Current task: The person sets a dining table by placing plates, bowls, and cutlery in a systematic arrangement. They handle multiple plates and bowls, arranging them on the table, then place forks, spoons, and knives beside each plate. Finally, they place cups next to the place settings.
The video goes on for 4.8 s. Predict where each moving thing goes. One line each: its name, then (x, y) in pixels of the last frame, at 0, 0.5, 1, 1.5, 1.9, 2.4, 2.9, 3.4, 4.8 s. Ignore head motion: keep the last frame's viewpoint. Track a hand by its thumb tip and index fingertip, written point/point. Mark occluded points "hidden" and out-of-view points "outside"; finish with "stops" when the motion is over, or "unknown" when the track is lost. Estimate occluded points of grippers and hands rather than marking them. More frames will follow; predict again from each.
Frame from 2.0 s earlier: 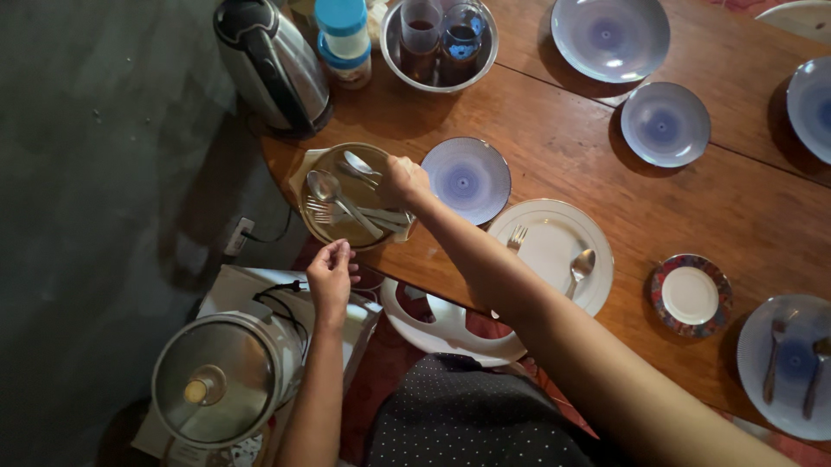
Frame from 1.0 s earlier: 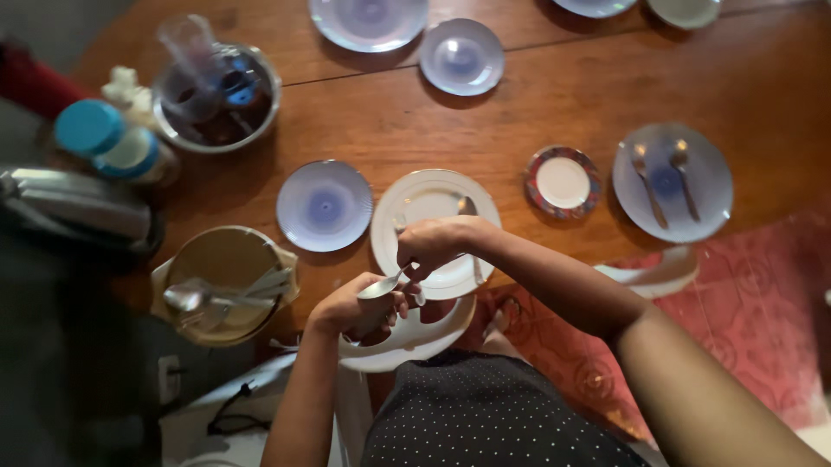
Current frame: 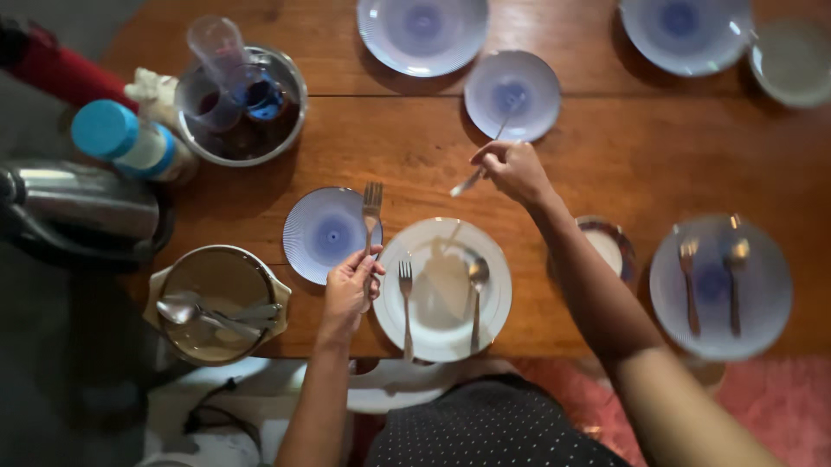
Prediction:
metal spoon: (486, 162) (410, 32) (384, 22) (380, 26) (383, 22) (383, 31) stops
metal fork: (370, 233) (369, 176) (361, 175) (369, 149) (362, 151) (389, 136) (429, 133) (447, 22) (430, 30)
metal fork: (370, 233) (370, 172) (362, 169) (369, 143) (362, 145) (384, 137) (413, 135) (396, 136) (355, 180)
left hand: (369, 256)/(379, 248) (375, 193)/(381, 186) (369, 187)/(374, 180) (373, 159)/(382, 156) (365, 163)/(374, 156) (391, 144)/(396, 145) (411, 138)/(421, 144) (396, 141)/(406, 144) (356, 193)/(369, 194)
right hand: (485, 156)/(475, 157) (407, 42)/(409, 35) (391, 30)/(388, 24) (390, 24)/(386, 26) (387, 19)/(387, 27) (404, 111)/(388, 106) (452, 133)/(436, 129) (446, 21)/(450, 24) (387, 124)/(382, 122)

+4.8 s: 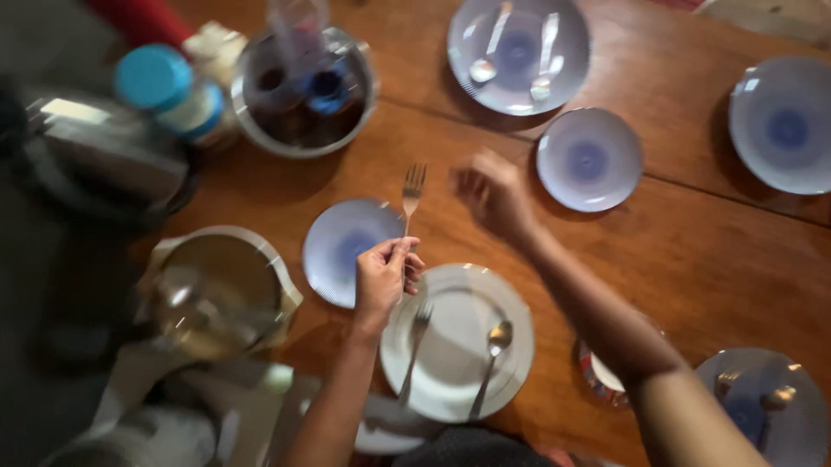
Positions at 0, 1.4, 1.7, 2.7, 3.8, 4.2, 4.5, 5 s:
metal fork: (408, 223) (153, 459) (215, 400) (685, 276) (676, 237) (679, 237) (692, 234) (754, 240)
metal spoon: hidden (219, 285) (292, 225) (814, 253) (785, 140) (789, 135) stops
left hand: (405, 239)/(417, 242) outside (214, 433)/(233, 423) (680, 296)/(684, 303) (683, 251)/(683, 257) (686, 251)/(686, 258) (699, 249)/(699, 255) (759, 237)/(752, 249)
right hand: (463, 178)/(459, 175) (223, 298)/(226, 292) (302, 266)/(305, 263) (830, 256)/outside (816, 129)/(819, 124) (822, 125)/(820, 125) (823, 126)/(828, 123) (775, 245)/(760, 236)

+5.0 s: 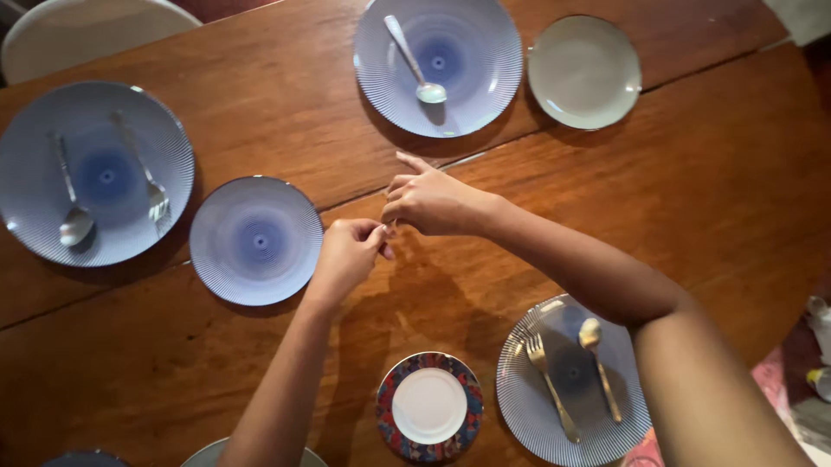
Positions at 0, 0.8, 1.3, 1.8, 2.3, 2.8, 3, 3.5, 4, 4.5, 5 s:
metal fork: (391, 226) (472, 58) (474, 54) (467, 48) (444, 47) stops
small blue striped plate: (256, 240) (256, 240) (256, 240) (256, 240) (256, 240) (264, 233) (267, 228) (279, 202) stops
left hand: (384, 227)/(393, 236) (381, 266)/(380, 251) (363, 275)/(363, 260) (359, 273)/(358, 259) (302, 308)/(304, 304) (289, 305)/(282, 297) (291, 306)/(279, 297) outside outside outside outside
right hand: (404, 222)/(387, 224) (462, 53)/(472, 49) (475, 41)/(475, 47) (476, 29)/(471, 52) (327, 198)/(326, 195) (318, 208)/(315, 197) (318, 206)/(315, 196) (76, 463)/outside outside outside outside

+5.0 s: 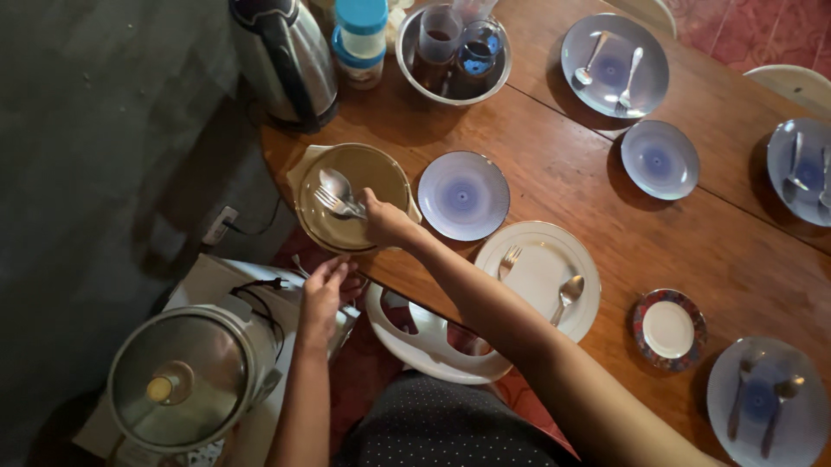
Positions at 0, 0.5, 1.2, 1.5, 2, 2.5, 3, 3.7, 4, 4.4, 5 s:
bunch of spoons and forks: (351, 205) (350, 218) (346, 229) (320, 239) (309, 238) (343, 232) (399, 205) (356, 206) (369, 200) (397, 195) (397, 195)
clear glass with blue print: (478, 49) (478, 49) (478, 49) (478, 49) (478, 49) (478, 49) (478, 49) (493, 29) (496, 28) (500, 23) (508, 24)
frosted plastic cup: (439, 35) (439, 35) (439, 35) (439, 35) (439, 35) (439, 35) (439, 35) (439, 35) (439, 35) (439, 35) (446, 20)
left hand: (343, 264)/(348, 255) (354, 229)/(364, 228) (350, 226)/(357, 225) (326, 230)/(333, 239) (316, 234)/(320, 239) (344, 222)/(349, 221) (401, 196)/(366, 176) (362, 201)/(335, 182) (369, 201)/(332, 160) (409, 136)/(376, 90) (483, 31)/outside
right hand: (370, 223)/(359, 196) (371, 251)/(355, 215) (369, 263)/(366, 207) (401, 207)/(397, 188) (396, 195)/(398, 187) (366, 216)/(364, 229) (417, 193)/(415, 206) (470, 52)/(531, 2) (472, 46)/outside (480, 38)/outside (491, 35)/outside

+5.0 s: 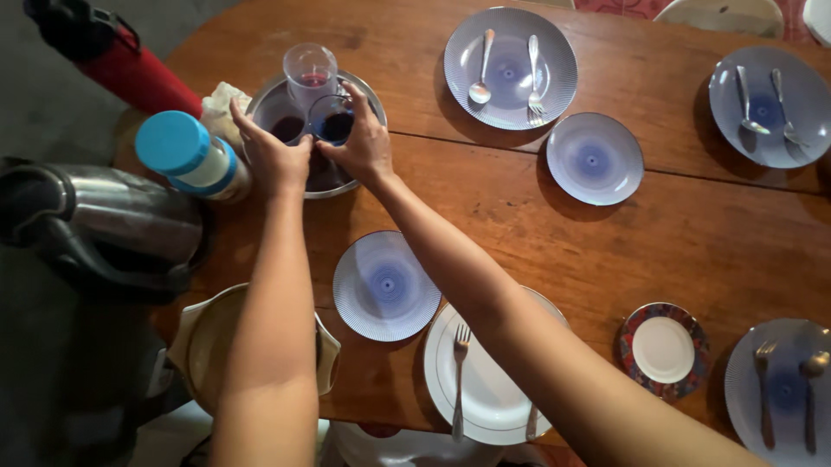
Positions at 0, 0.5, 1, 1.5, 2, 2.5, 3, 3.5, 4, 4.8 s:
clear glass with blue print: (334, 121) (331, 103) (592, 92) (671, 113) (563, 132) (462, 104) (443, 93) (421, 114) stops
frosted plastic cup: (280, 123) (264, 107) (362, 207) (461, 240) (451, 251) (429, 267) (397, 279) (462, 243) (733, 174) (752, 151)
left hand: (312, 135)/(228, 100) (299, 113)/(202, 79) (400, 223)/(307, 184) (519, 260)/(453, 213) (509, 267)/(441, 226) (479, 281)/(402, 246) (435, 292)/(352, 259) (510, 259)/(434, 214) (703, 275)/(645, 204) (574, 263)/(528, 219)
right hand: (318, 142)/(346, 80) (311, 130)/(348, 62) (554, 105)/(629, 25) (641, 121)/(713, 66) (545, 145)/(587, 83) (453, 114)/(481, 56) (429, 108)/(468, 44) (524, 275)/(497, 206) (735, 187)/(797, 156) (756, 135)/outside

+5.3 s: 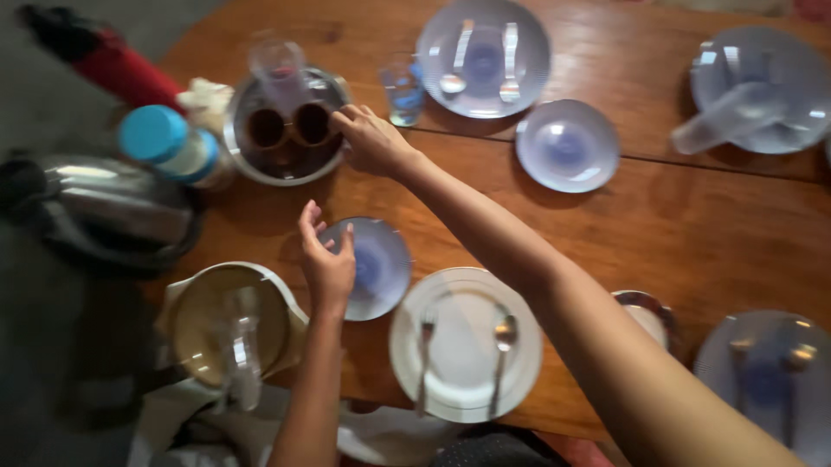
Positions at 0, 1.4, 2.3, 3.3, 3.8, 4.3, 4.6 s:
dark brown cup: (313, 125) (316, 119) (733, 295) outside outside outside outside
left hand: (350, 227)/(312, 200) (313, 291)/(292, 265) (578, 317)/(575, 280) (602, 308)/(597, 273) (611, 307)/(605, 271) (537, 298)/(526, 263) (418, 308)/(398, 278)
right hand: (347, 147)/(336, 128) (301, 138)/(323, 94) (705, 303)/(753, 284) outside outside (736, 212)/(799, 190) (384, 181)/(378, 163)

